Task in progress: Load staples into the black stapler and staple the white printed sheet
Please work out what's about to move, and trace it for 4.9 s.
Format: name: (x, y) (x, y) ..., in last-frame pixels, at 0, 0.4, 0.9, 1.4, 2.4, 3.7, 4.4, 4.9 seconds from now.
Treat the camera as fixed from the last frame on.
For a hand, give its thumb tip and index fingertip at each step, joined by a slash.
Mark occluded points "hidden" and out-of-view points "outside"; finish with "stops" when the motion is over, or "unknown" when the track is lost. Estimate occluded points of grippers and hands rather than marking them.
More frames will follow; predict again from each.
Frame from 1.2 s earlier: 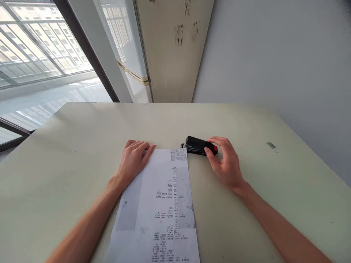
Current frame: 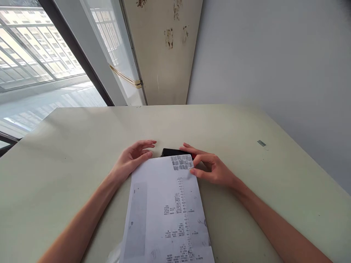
black stapler: (178, 152) (178, 157) (177, 159) (169, 153) (176, 157) stops
white printed sheet: (166, 210) (224, 174) (223, 171) (226, 163) (234, 160) stops
left hand: (154, 154)/(155, 146) (161, 155)/(163, 147) (173, 167)/(168, 160) (162, 159)/(159, 155) (169, 163)/(167, 160) (168, 168)/(165, 153) (128, 140)/(131, 138) (161, 168)/(162, 160)
right hand: (190, 172)/(196, 174) (228, 135)/(229, 137) (214, 144)/(214, 142) (224, 140)/(220, 138) (209, 146)/(205, 145) (199, 160)/(192, 155) (200, 161)/(194, 156) (190, 168)/(184, 153)

